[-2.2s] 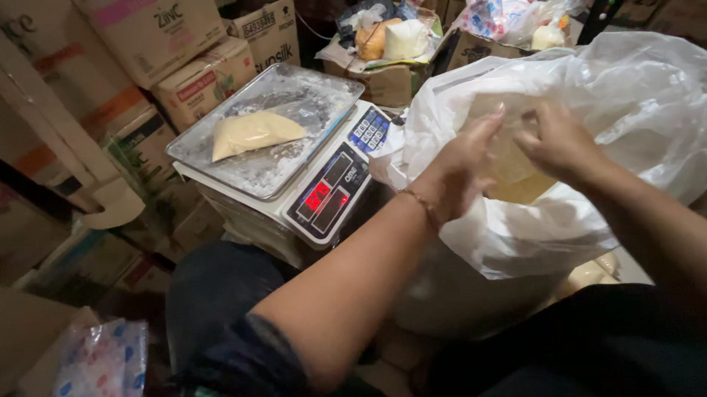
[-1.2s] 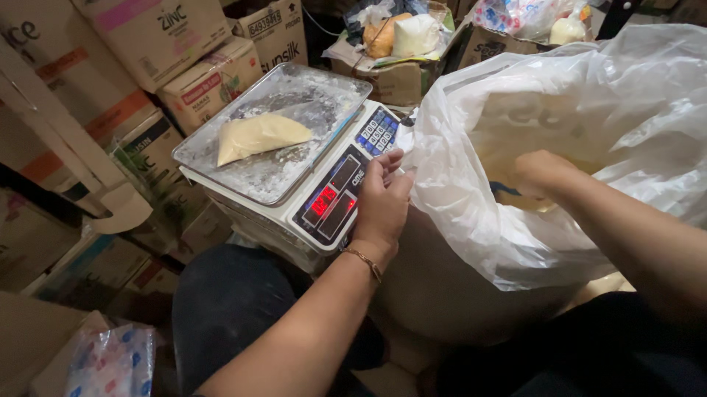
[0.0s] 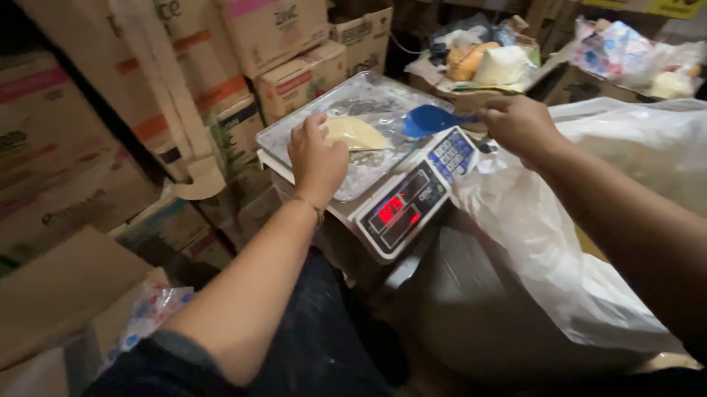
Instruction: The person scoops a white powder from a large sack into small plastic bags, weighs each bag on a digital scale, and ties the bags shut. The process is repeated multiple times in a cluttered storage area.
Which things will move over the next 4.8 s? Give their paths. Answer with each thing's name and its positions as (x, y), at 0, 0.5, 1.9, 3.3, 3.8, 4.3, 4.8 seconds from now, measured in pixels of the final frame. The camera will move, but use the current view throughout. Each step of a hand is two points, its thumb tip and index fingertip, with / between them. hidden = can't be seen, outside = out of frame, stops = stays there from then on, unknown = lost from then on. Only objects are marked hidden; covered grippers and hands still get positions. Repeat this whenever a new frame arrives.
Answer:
small filled bag of pale yellow powder: (349, 135) (336, 134) stops
blue plastic spoon: (435, 120) (383, 135) (651, 130) (414, 134) (408, 133) (533, 110) (677, 185)
left hand: (338, 142)/(325, 115) (319, 144)/(310, 126) (501, 222)/(507, 173) (425, 237)/(422, 187) (416, 235)/(414, 188) (472, 280)/(475, 231) (525, 304)/(536, 250)
right hand: (478, 112)/(474, 115) (421, 136)/(415, 144) outside/(706, 174) (457, 125)/(459, 128) (455, 138)/(447, 147) (595, 141)/(588, 149) outside

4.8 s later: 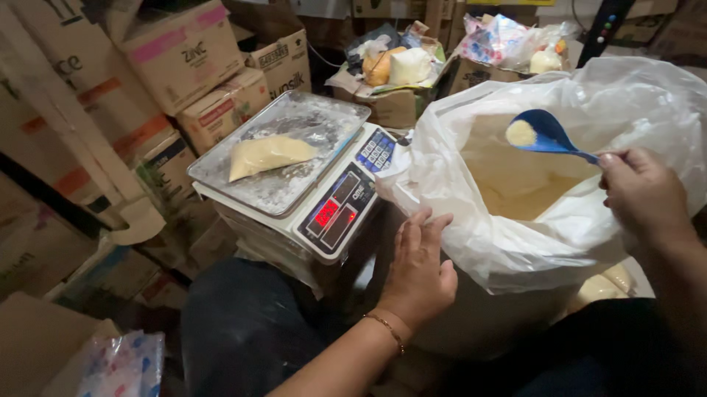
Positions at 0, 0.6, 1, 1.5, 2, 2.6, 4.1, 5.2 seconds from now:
small filled bag of pale yellow powder: (270, 154) (270, 154) (270, 154) (257, 144) (261, 153) (339, 89) (507, 209) (508, 214)
blue plastic spoon: (546, 136) (533, 146) (503, 152) (495, 201) (543, 199) stops
left hand: (448, 265)/(445, 215) (450, 264)/(451, 208) (424, 245)/(429, 186) (337, 136)/(337, 128) (329, 139)/(329, 142) outside (535, 159)/(514, 143) (543, 171)/(541, 186)
right hand: (606, 158)/(597, 165) (570, 174)/(574, 169) (549, 163)/(551, 169) (504, 211)/(508, 209) (529, 197)/(548, 159) (522, 128)/(518, 111) (569, 142)/(563, 159) (567, 153)/(558, 153)

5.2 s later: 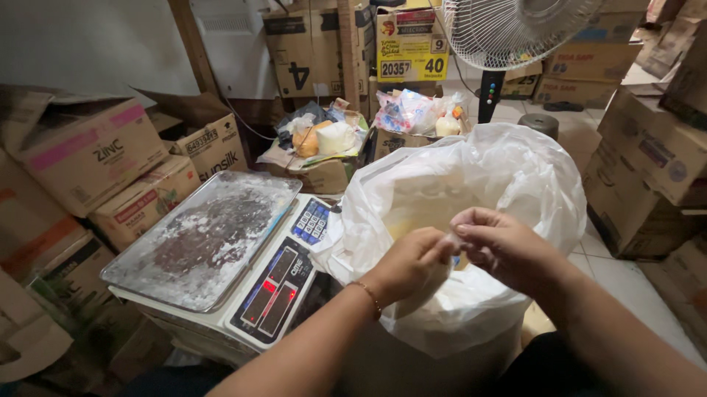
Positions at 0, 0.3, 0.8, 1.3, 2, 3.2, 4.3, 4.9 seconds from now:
small filled bag of pale yellow powder: (429, 285) (437, 287) (462, 299) (454, 292) (441, 282) (430, 267) (396, 285) (419, 304)
left hand: (446, 243)/(448, 255) (452, 205)/(456, 224) (464, 228)/(471, 238) (466, 252)/(473, 261) (466, 203)/(467, 199) (444, 240)/(436, 229) (392, 225)/(394, 228) (418, 245)/(420, 244)
right hand: (460, 227)/(455, 226) (447, 247)/(428, 219) (439, 243)/(443, 240) (414, 258)/(408, 263) (449, 214)/(442, 226) (482, 221)/(491, 246) (405, 239)/(413, 243) (422, 252)/(425, 246)

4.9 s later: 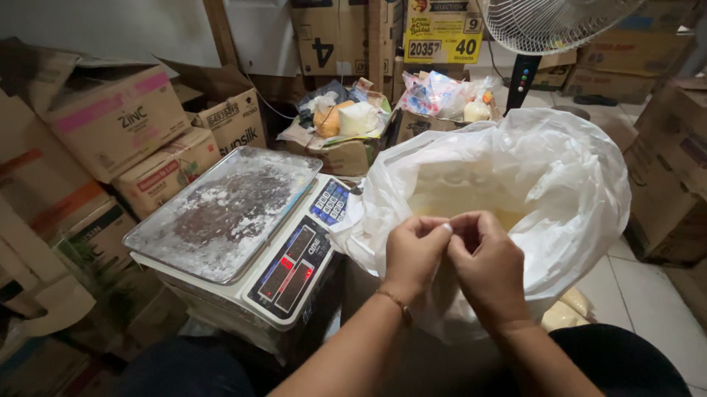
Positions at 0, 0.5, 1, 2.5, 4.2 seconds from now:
small filled bag of pale yellow powder: (444, 285) (452, 285) (447, 289) (568, 219) hidden
left hand: (447, 225)/(447, 225) (454, 234)/(452, 234) (465, 248)/(464, 230) (536, 154)/(545, 155) outside/(108, 383)
right hand: (452, 232)/(455, 226) (459, 237)/(463, 235) (464, 249)/(466, 242) (602, 225)/(554, 205) (224, 251)/(208, 249)

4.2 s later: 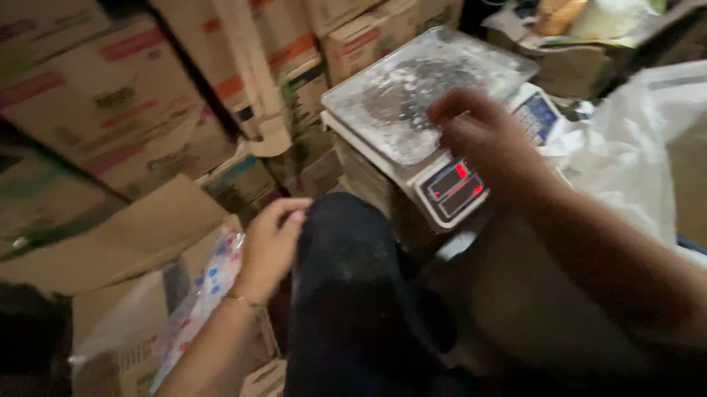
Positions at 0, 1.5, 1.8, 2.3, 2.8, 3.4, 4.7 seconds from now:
small clear plastic bag: (116, 320) (89, 312) (60, 289) (160, 182) (250, 198) (467, 197) (569, 253)
left hand: (299, 215)/(307, 204) (47, 322)/(48, 324) (2, 275)/outside (124, 188)/(148, 157) (188, 202)/(204, 182) (433, 152)/(442, 164) (496, 247)/(516, 234)
right hand: (446, 129)/(430, 120) (246, 229)/(249, 236) (240, 231)/(249, 235) (303, 171)/(299, 159) (380, 168)/(377, 174) (552, 116)/(538, 111) (646, 190)/(624, 179)

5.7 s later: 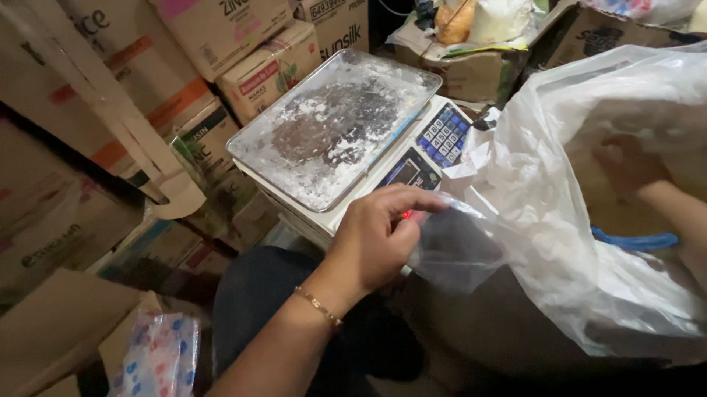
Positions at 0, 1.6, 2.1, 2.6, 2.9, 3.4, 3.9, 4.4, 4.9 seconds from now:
small clear plastic bag: (462, 245) hidden (611, 205) (616, 166) (582, 170) (615, 196) (588, 185) (589, 174) (607, 173)
clear plastic scooping container: (613, 132) outside outside outside outside (652, 197) hidden hidden hidden
right hand: (563, 180)/(577, 178) outside outside outside outside (674, 218)/(671, 165) (597, 193)/(607, 175) (539, 176)/(541, 166) (535, 161)/(525, 152)

